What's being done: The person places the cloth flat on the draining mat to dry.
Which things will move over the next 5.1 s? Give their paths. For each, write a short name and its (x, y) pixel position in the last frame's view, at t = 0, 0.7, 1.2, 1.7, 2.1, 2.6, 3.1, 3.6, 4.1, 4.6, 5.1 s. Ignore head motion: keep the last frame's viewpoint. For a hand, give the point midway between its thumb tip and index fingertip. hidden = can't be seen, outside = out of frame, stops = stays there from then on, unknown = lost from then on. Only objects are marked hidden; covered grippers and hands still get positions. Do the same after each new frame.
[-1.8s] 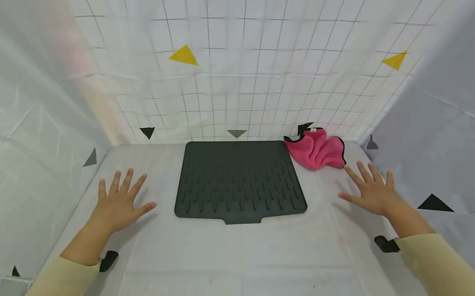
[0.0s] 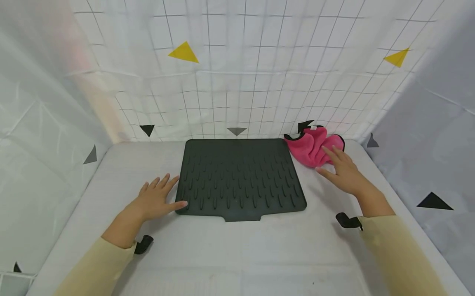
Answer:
pink cloth with black trim: (316, 147) (316, 147) (316, 147) (316, 147) (316, 147) (316, 146) (312, 150) (301, 156) (299, 152) (295, 143) (275, 137)
right hand: (325, 158) (315, 155) (313, 155) (311, 155) (309, 156) (312, 157) (312, 154) (307, 148) (311, 136) (304, 122) (283, 117)

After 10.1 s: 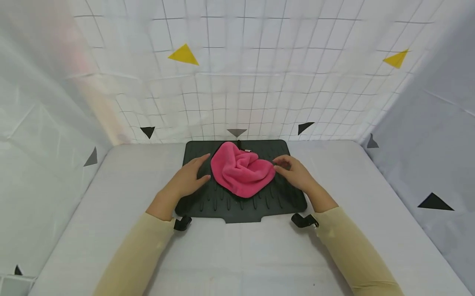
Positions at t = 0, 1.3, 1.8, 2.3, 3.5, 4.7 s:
pink cloth with black trim: (241, 170) (240, 172) (241, 169) (242, 177) (240, 176) (243, 182)
left hand: (214, 166) (216, 160) (206, 167) (207, 182) stops
right hand: (279, 165) (275, 166) (285, 162) (286, 170) (285, 177) (288, 170)

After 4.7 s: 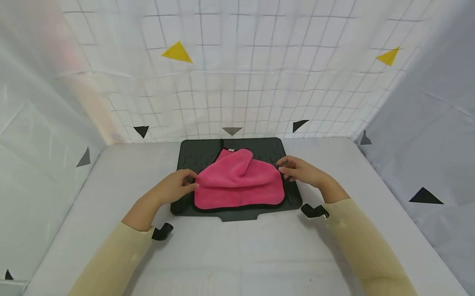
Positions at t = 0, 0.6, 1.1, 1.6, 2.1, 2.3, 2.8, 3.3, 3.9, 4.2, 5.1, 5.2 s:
left hand: (203, 183) (211, 171) (211, 170) (202, 178) (205, 176) (209, 171) (206, 159) (205, 173) (208, 167) (207, 158) (206, 150) (206, 151)
right hand: (283, 168) (275, 165) (275, 165) (287, 168) (285, 164) (279, 165) (283, 153) (282, 165) (275, 162) (277, 154) (274, 147) (274, 148)

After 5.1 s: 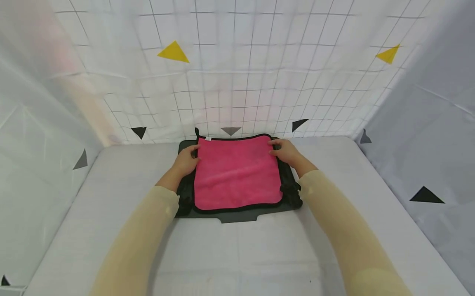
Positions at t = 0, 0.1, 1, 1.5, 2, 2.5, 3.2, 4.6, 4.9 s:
left hand: (205, 151) (205, 151) (204, 161) (204, 180) (205, 193) (205, 198) (205, 202) (230, 190) unknown
right hand: (274, 147) (273, 148) (276, 155) (279, 168) (280, 184) (284, 190) (283, 193) (247, 188) (251, 190)

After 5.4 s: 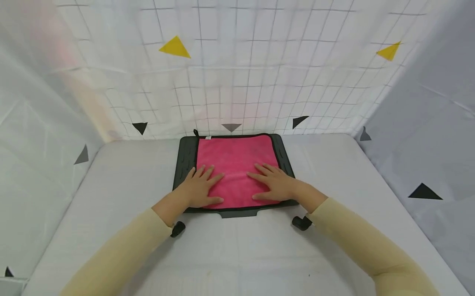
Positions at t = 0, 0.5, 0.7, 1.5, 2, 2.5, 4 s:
right hand: (255, 186) (250, 193) (255, 183) (276, 184) (275, 162) (268, 145) (265, 149)

